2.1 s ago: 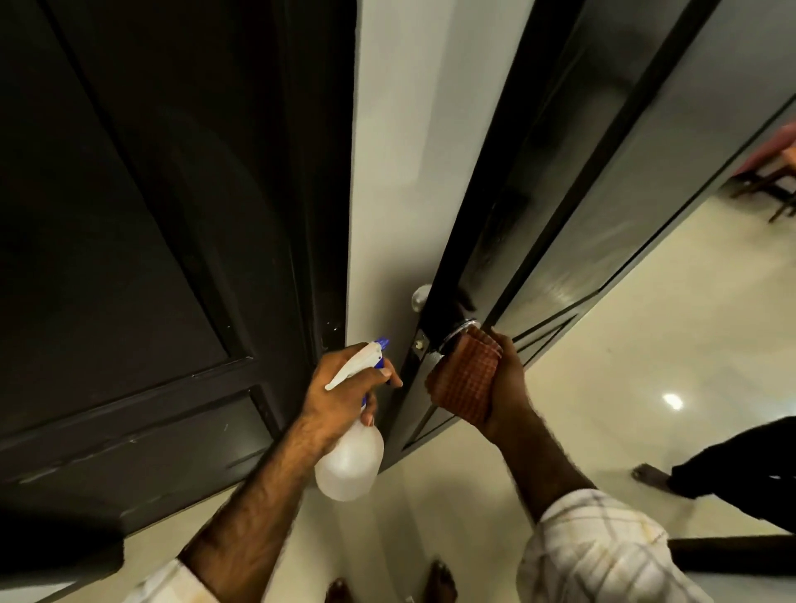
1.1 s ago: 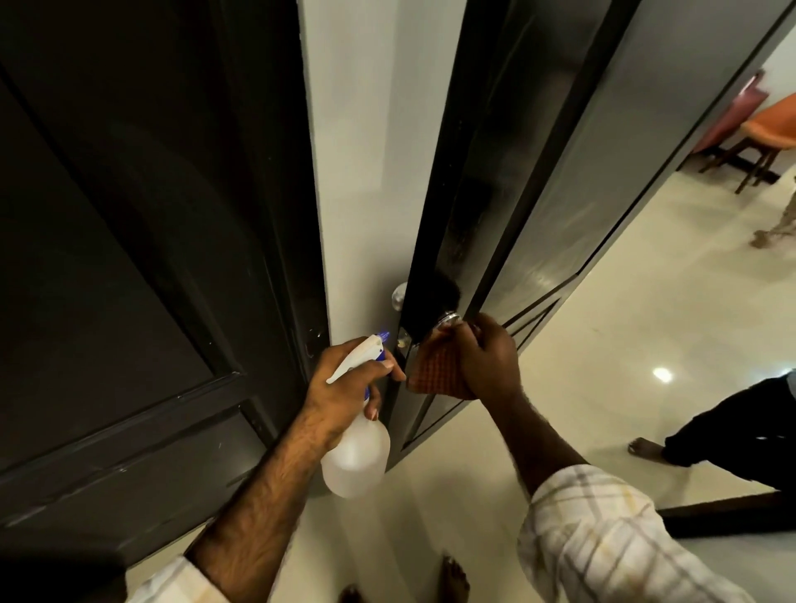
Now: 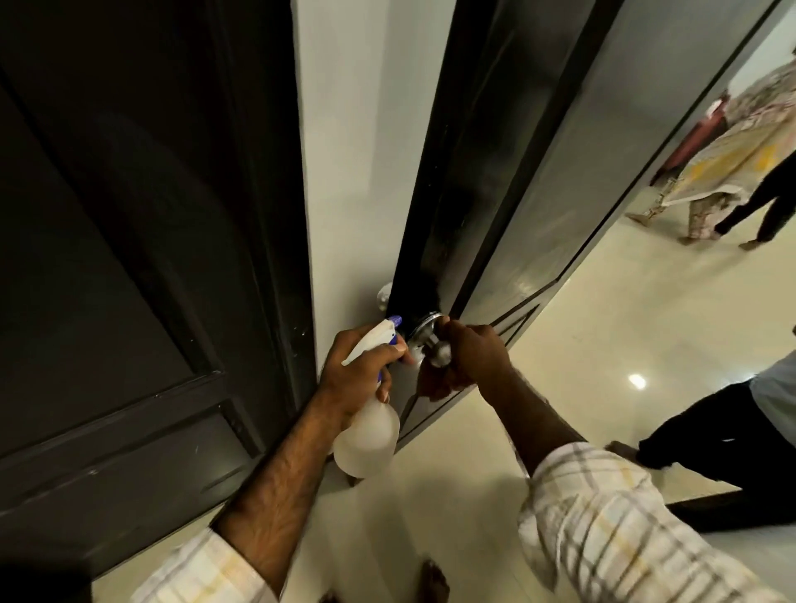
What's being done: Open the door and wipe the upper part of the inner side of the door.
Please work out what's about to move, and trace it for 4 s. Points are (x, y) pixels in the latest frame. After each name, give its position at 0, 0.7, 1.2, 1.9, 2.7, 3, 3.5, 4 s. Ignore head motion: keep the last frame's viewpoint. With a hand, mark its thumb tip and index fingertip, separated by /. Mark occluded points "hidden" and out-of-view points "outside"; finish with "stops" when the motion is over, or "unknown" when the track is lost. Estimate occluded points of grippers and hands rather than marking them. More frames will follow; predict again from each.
white spray bottle with blue nozzle: (368, 420) (382, 420) (402, 431) (423, 459) (427, 514) (461, 549) outside outside
orange-red checked cloth: (438, 380) (432, 378) (474, 353) (468, 403) (496, 445) (524, 466) (608, 525) (766, 598)
dark panelled door with silver knob: (535, 199) (559, 194) (593, 205) (674, 222) (672, 270) (721, 293) outside outside
left hand: (394, 343)/(400, 352) (400, 339)/(407, 347) (408, 349)/(417, 355) (428, 365)/(440, 369) (465, 421)/(470, 422) (502, 448)/(508, 453) (610, 553)/(598, 534) (758, 594)/(737, 554)
right hand: (447, 320)/(443, 342) (444, 326)/(435, 339) (485, 314)/(470, 327) (431, 356)/(439, 350) (468, 400)/(479, 378) (500, 423)/(512, 392) (594, 479)/(596, 437) (766, 547)/(756, 503)

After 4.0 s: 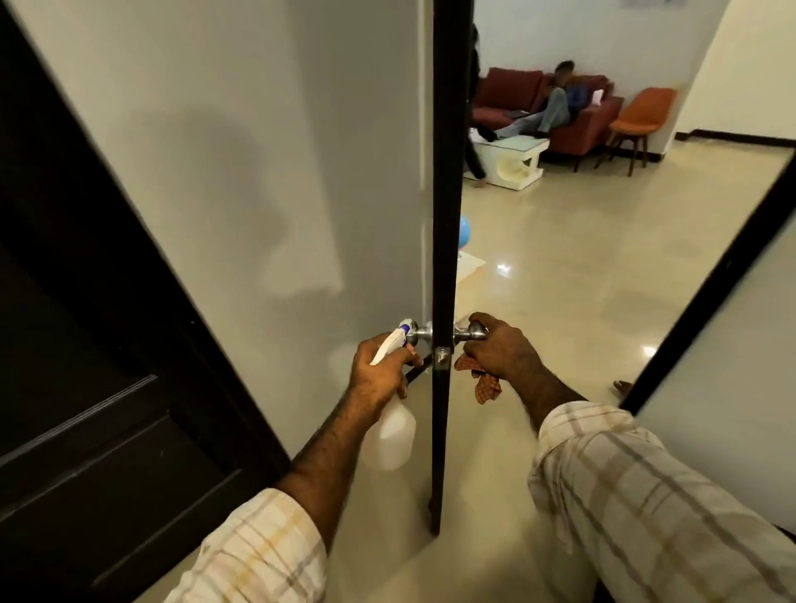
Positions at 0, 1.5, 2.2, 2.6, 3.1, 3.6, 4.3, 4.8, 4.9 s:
white spray bottle with blue nozzle: (389, 416) (397, 275) (387, 126) (406, 106) (472, 8) outside outside outside outside
orange-red checked cloth: (481, 380) (452, 262) (461, 102) (491, 50) outside outside outside outside hidden
dark panelled door with silver knob: (448, 242) outside stops
left hand: (409, 351)/(404, 337) (423, 237)/(420, 232) (405, 75)/(411, 81) (431, 46)/(438, 49) outside outside outside outside outside
right hand: (466, 346)/(465, 324) (451, 268)/(459, 258) (480, 70)/(474, 75) (506, 17)/(512, 26) outside outside outside outside unknown

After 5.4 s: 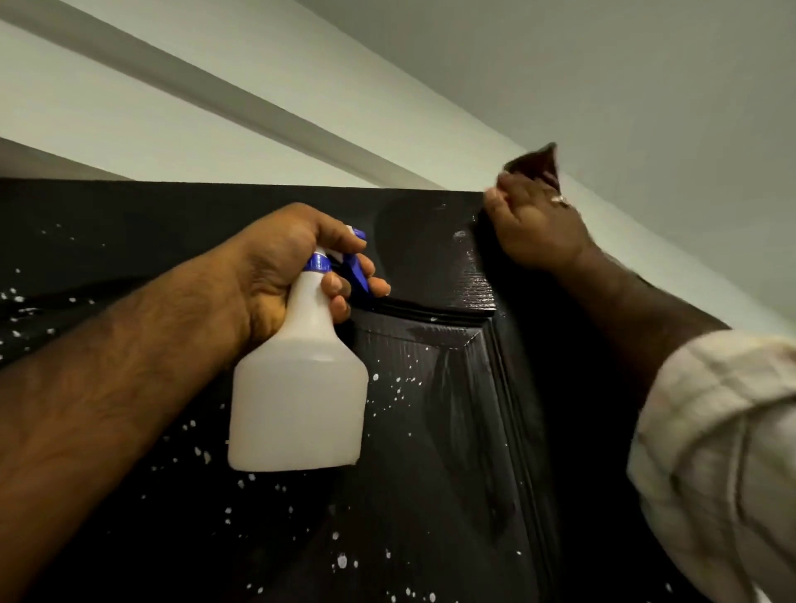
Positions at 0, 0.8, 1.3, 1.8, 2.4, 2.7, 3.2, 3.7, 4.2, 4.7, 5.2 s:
white spray bottle with blue nozzle: (302, 373) (279, 373) (263, 353) (246, 331) (161, 364) (33, 354) outside outside outside outside outside
orange-red checked cloth: (535, 169) (452, 238) (527, 179) (522, 177) (459, 150) (282, 186) (92, 200) (60, 153) (2, 168) outside outside
left hand: (364, 254)/(372, 271) (349, 235)/(360, 255) unknown
right hand: (488, 188)/(499, 174) (427, 288)/(426, 241) (492, 213)/(497, 178) (483, 219)/(484, 178) (401, 189)/(415, 164) (226, 251)/(232, 203) (4, 283)/(27, 231) outside/(13, 169) outside outside outside

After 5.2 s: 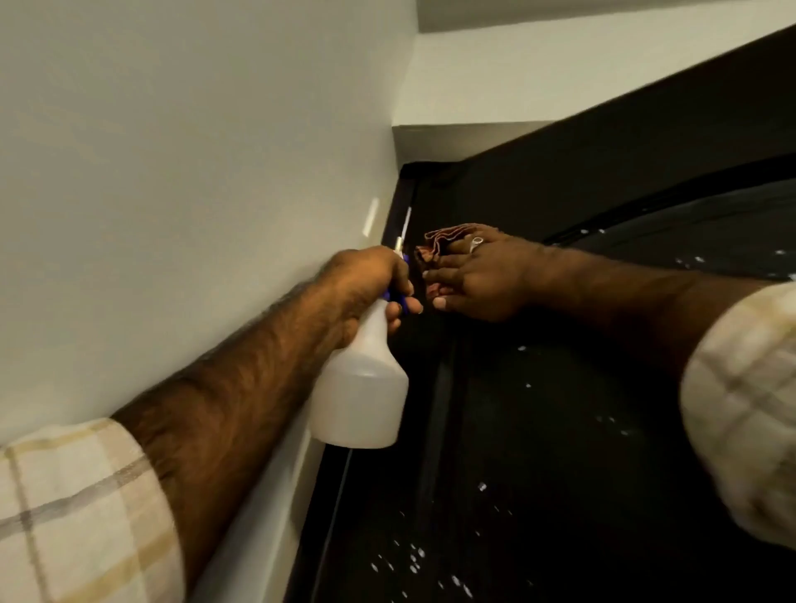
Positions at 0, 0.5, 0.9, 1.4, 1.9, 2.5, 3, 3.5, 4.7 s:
white spray bottle with blue nozzle: (362, 373) (381, 381) (392, 397) (451, 368) (396, 379) (389, 386) (407, 385) (498, 398) outside
orange-red checked cloth: (445, 246) (562, 229) (509, 240) (754, 172) (544, 232) (493, 242) (505, 226) (780, 167) hidden
left hand: (401, 289)/(411, 286) (429, 289)/(436, 290) (448, 305)/(456, 304) (501, 272)/(509, 268) (445, 284)/(453, 279) (439, 293)/(447, 293) (452, 289)/(461, 285) (562, 281)/(575, 282) outside
right hand: (432, 298)/(421, 267) (578, 284)/(533, 257) (514, 299)/(484, 269) (779, 227)/(692, 194) (549, 289)/(512, 256) (492, 297)/(466, 266) (497, 284)/(476, 245) (792, 215)/(705, 200) outside

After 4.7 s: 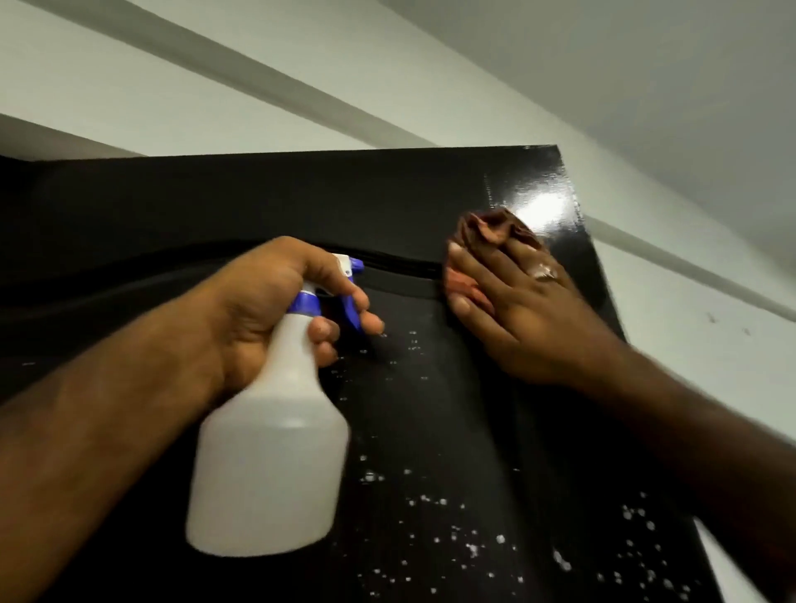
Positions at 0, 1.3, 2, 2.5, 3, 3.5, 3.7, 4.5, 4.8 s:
white spray bottle with blue nozzle: (274, 435) (388, 552) (446, 561) outside outside outside outside outside outside
orange-red checked cloth: (485, 249) (573, 314) (530, 259) (584, 438) outside outside (545, 446) (476, 353) outside
left hand: (352, 297)/(366, 303) (455, 388)/(472, 395) (511, 435)/(506, 508) unknown
right hand: (455, 295)/(451, 237) (544, 363)/(543, 302) (502, 287)/(506, 244) unknown

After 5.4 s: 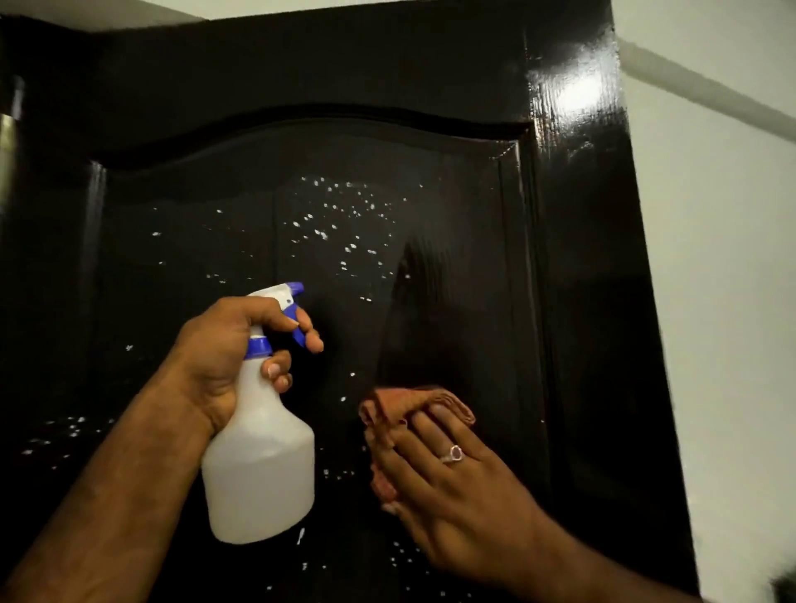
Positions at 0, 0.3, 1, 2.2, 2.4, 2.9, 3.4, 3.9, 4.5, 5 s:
white spray bottle with blue nozzle: (259, 444) (235, 424) (163, 427) (78, 466) (89, 491) outside outside outside outside outside
orange-red checked cloth: (404, 416) (397, 135) (302, 181) (220, 288) (294, 350) (150, 229) (258, 170) (162, 397) (115, 265) (103, 210)
left hand: (296, 327)/(314, 327) (271, 310)/(289, 309) (200, 308)/(219, 307) (127, 337)/(146, 337) (145, 358)/(161, 362) (9, 315)/(30, 323) (24, 340)/(47, 345) (34, 373)/(53, 374) (4, 352)/(14, 353) outside
right hand: (386, 494)/(372, 432) (355, 201)/(372, 153) (270, 259)/(278, 203) (192, 358)/(192, 306) (279, 421)/(274, 368) (111, 310)/(115, 257) (218, 241)/(237, 194) (129, 483)/(131, 425) (77, 332)/(84, 282) (58, 276)/(66, 228)

